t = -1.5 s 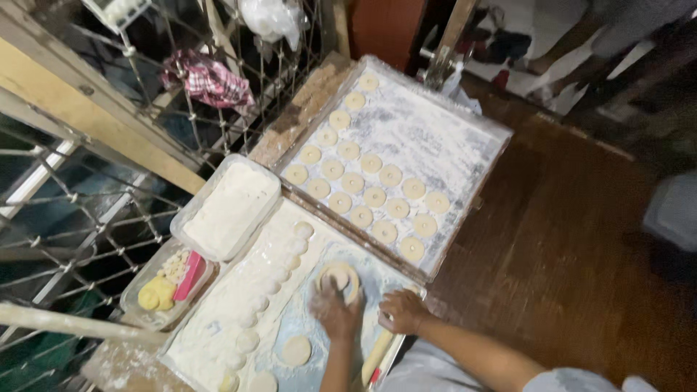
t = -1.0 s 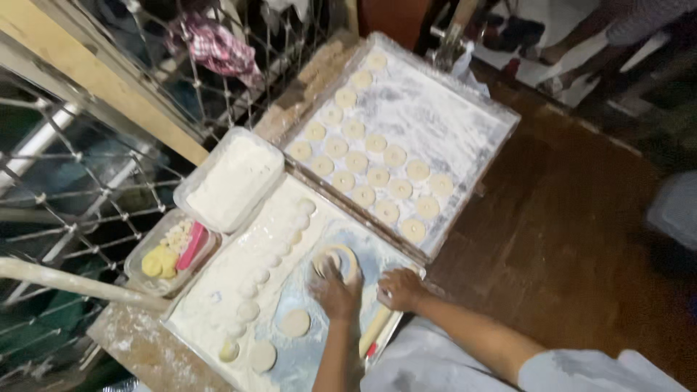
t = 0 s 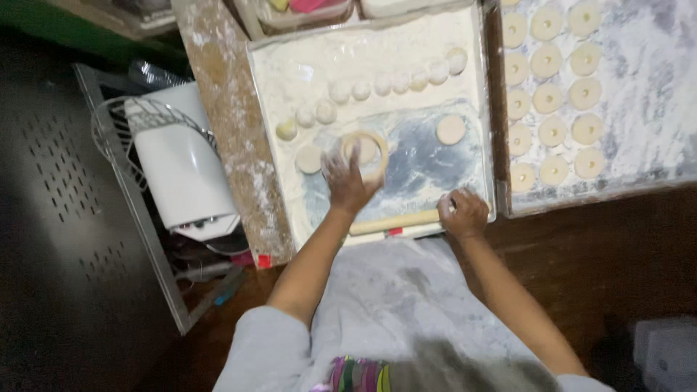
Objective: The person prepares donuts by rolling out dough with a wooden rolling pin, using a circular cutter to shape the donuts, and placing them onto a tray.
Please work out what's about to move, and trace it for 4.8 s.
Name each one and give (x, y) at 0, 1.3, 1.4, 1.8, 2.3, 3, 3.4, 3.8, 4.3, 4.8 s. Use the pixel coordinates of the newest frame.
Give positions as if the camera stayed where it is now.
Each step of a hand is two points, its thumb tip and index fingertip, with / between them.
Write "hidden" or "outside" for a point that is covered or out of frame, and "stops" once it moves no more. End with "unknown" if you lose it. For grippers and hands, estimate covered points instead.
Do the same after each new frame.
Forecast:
round ring cutter: (363, 156) (312, 166) (310, 161) (354, 143) (318, 226) stops
wooden rolling pin: (403, 220) (403, 220) (403, 220) (403, 220) (403, 220) (420, 215) (419, 206) (419, 207) (424, 222) (424, 222)
small red and metal hole cutter: (394, 232) (394, 232) (394, 232) (394, 232) (391, 236) (402, 232) (409, 229) (416, 227) (388, 186) (341, 173)
donut dough disc: (363, 151) (399, 142) stops
donut dough disc: (309, 159) (311, 164) (308, 160) (355, 144) (338, 167) stops
left hand: (387, 178)/(364, 144) (340, 177)/(295, 165) (344, 180)/(299, 162) (375, 192)/(344, 156) (343, 244)/(312, 213) (376, 226)/(371, 216) (373, 225)/(370, 212) (383, 221)/(381, 209) (347, 184)/(356, 176) (338, 172)/(345, 170)
right hand: (445, 198)/(451, 207) (446, 198)/(450, 205) (445, 198)/(450, 205) (415, 233)/(428, 231) (385, 244)/(400, 226) (402, 236)/(402, 232) (423, 231)/(417, 224) (419, 219)/(427, 222) (383, 189)/(386, 186) (395, 215)/(396, 212)

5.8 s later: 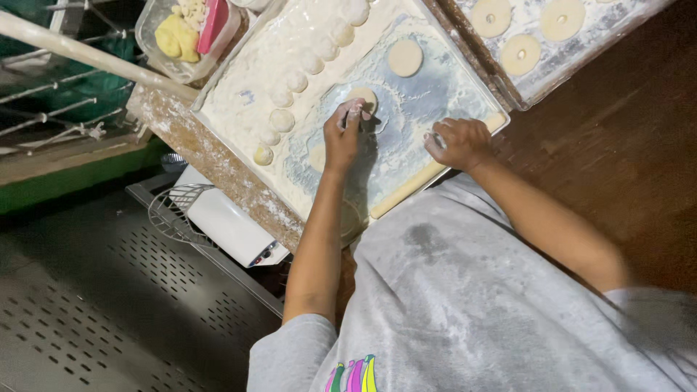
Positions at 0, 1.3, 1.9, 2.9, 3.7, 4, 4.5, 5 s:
small red and metal hole cutter: (358, 107) (408, 46) (400, 147) stops
donut dough disc: (405, 58) (405, 58) (407, 53) (424, 104) (411, 100) (404, 105) (400, 101) outside
donut dough disc: (363, 101) hidden (369, 106) (352, 107) (382, 108) (381, 123) (383, 135) (386, 146)
left hand: (356, 107)/(363, 100) (421, 36)/(426, 39) (388, 115)/(372, 96) (363, 101)/(343, 87) (382, 97)/(371, 82) (376, 107)/(373, 92) (406, 115)/(409, 98) (390, 130)/(389, 122)
right hand: (427, 137)/(438, 135) (439, 129)/(442, 126) (414, 64)/(425, 37) (440, 97)/(429, 77) (420, 94)/(398, 89) (419, 86)/(394, 95) (412, 66)/(379, 92) outside

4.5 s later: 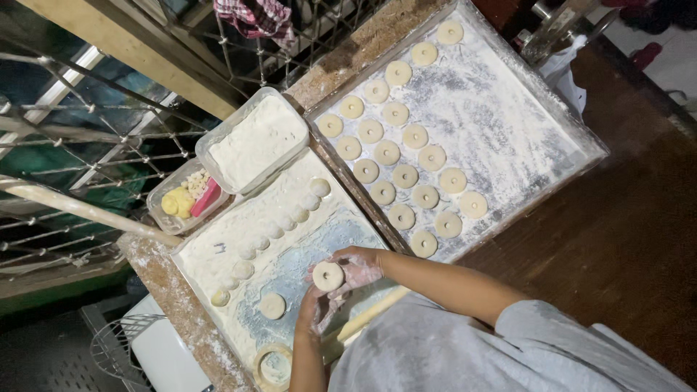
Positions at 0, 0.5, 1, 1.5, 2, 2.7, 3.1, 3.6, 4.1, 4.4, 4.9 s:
donut dough disc: (327, 277) (368, 174) (420, 99) stops
donut dough disc: (320, 295) (321, 304) (322, 302) (333, 274) (424, 160) (432, 120) (433, 126) stops
donut dough disc: (272, 306) (272, 306) (272, 306) (272, 306) (272, 306) (262, 300) (279, 305) (276, 312) (258, 346) (267, 352) (283, 313)
left hand: (332, 286)/(338, 271) (321, 295)/(323, 287) (314, 290)/(319, 287) (322, 260)/(327, 260) (334, 237)/(333, 221) (269, 294)/(248, 294) (284, 312)/(266, 302) (268, 321)/(256, 304) (234, 355)/(242, 338) (241, 363)/(251, 345) (262, 325)/(262, 302)
right hand: (329, 261)/(308, 272) (368, 164)/(360, 165) (411, 112)/(422, 83) (415, 104)/(420, 88) (427, 146)/(417, 145) (418, 134)/(417, 115) (339, 264)/(332, 254) (315, 291)/(309, 288) (274, 328)/(269, 328) (207, 282)/(209, 283) (248, 276)/(245, 277)

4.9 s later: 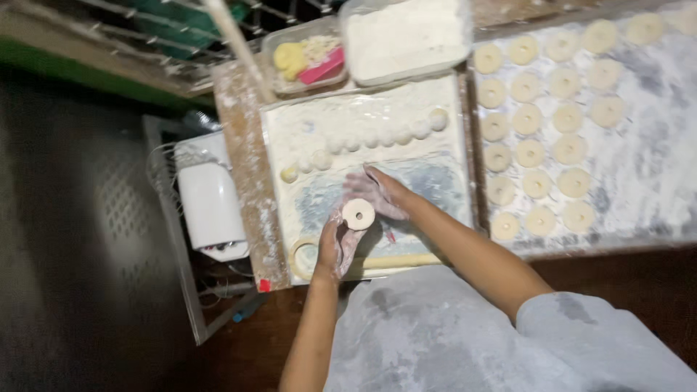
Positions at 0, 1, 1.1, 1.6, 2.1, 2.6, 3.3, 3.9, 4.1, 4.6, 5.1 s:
donut dough disc: (358, 215) (611, 139) (609, 145) (609, 145) (609, 145) (609, 145) (609, 145) hidden hidden hidden hidden
floured dough piece: (335, 144) (335, 144) (335, 144) (339, 143) (316, 133) (330, 213) (315, 197) (332, 209) stops
floured dough piece: (353, 142) (353, 142) (353, 142) (349, 141) (331, 129) (354, 193) (342, 180) (350, 187) (366, 192) (368, 191) (377, 193)
floured dough piece: (370, 138) (370, 138) (370, 138) (370, 138) (370, 138) (370, 138) (359, 132) (393, 182) (400, 187) (410, 187) (410, 191)
left hand: (345, 216)/(348, 195) (391, 195)/(383, 181) (359, 179)/(351, 166) (340, 150)/(329, 127) (314, 133)/(304, 118) (336, 216)/(330, 213) (304, 182)/(301, 174) (364, 209)/(363, 188) (369, 208)/(376, 189) (372, 203)/(375, 183) (377, 206)/(382, 182)
right hand: (360, 166)/(350, 165) (595, 140)/(613, 123) (557, 131)/(566, 111) (339, 144)/(337, 129) (323, 135)/(323, 118) (352, 201)/(346, 185) (348, 144)/(345, 127) (388, 199)/(392, 177) (396, 202)/(393, 182) (410, 198)/(407, 185) (412, 200)/(409, 185)

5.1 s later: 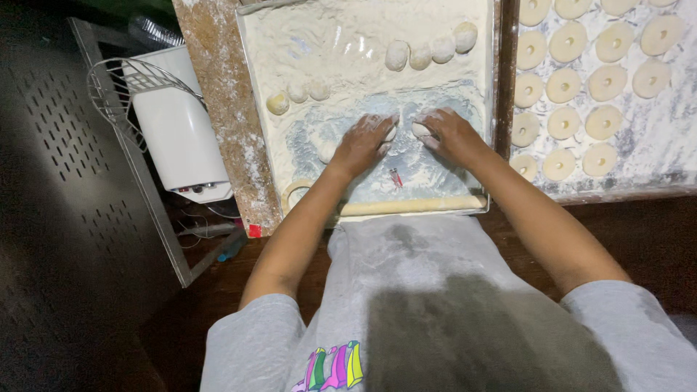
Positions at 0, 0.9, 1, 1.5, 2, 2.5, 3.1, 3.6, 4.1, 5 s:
wooden rolling pin: (412, 205) (412, 205) (412, 205) (412, 205) (405, 211) (399, 157) (395, 131) (395, 132) (404, 111) (403, 140)
floured dough piece: (328, 151) (338, 136) (337, 136) (339, 136) (341, 135) (352, 121) stops
left hand: (385, 148)/(393, 119) (348, 151)/(355, 127) (350, 152)/(355, 127) (385, 148)/(395, 125) (351, 148)/(356, 125) (359, 160)/(347, 159) (358, 122)/(351, 89) (368, 98)/(346, 61) (381, 87)/(344, 46) (389, 149)/(361, 101)
right hand: (424, 140)/(421, 122) (422, 142)/(421, 127) (421, 142)/(420, 127) (429, 150)/(435, 119) (449, 217)/(445, 197) (436, 148)/(450, 151) (425, 111)/(435, 75) (423, 83)/(445, 44) unknown

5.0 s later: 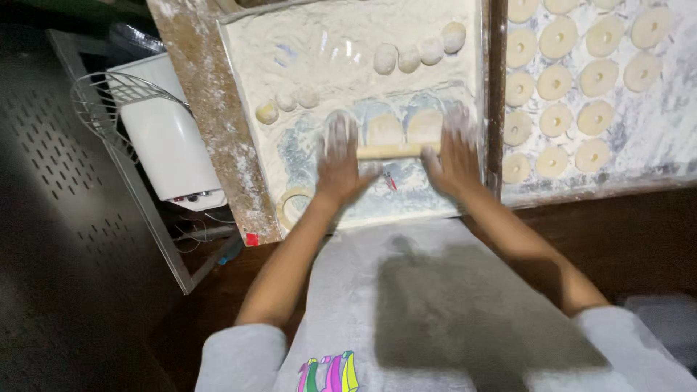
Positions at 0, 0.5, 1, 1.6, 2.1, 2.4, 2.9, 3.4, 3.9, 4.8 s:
round ring cutter: (296, 208) (296, 208) (296, 208) (296, 208) (296, 208) (296, 208) (296, 208) (296, 208) (326, 178) (309, 154)
wooden rolling pin: (396, 151) (396, 214) (396, 214) (396, 214) (392, 173) (383, 145) (384, 150) (383, 181) (390, 220) (398, 199)
floured dough piece: (342, 125) (346, 155) (334, 151) (334, 154) (334, 154) (334, 154) (334, 154) (334, 154) (328, 176) (307, 157)
floured dough piece: (383, 130) (381, 149) (375, 151) stops
floured dough piece: (425, 126) (425, 126) (416, 144) (422, 145) stops
left hand: (383, 164)/(353, 118) (345, 157)/(341, 132) (328, 148)/(325, 142) (325, 167)/(315, 152) (340, 193)/(339, 176) (364, 162)/(326, 121) (373, 170)/(333, 127) (355, 231)/(324, 191) (344, 200)/(311, 159) (346, 177)/(304, 153)
right hand: (420, 144)/(445, 113) (387, 148)/(386, 129) (422, 142)/(421, 121) (433, 159)/(441, 138) (442, 178)/(442, 162) (407, 154)/(436, 110) (406, 157)/(441, 118) (424, 209)/(444, 177) (426, 204)/(438, 200) (436, 194)/(450, 182)

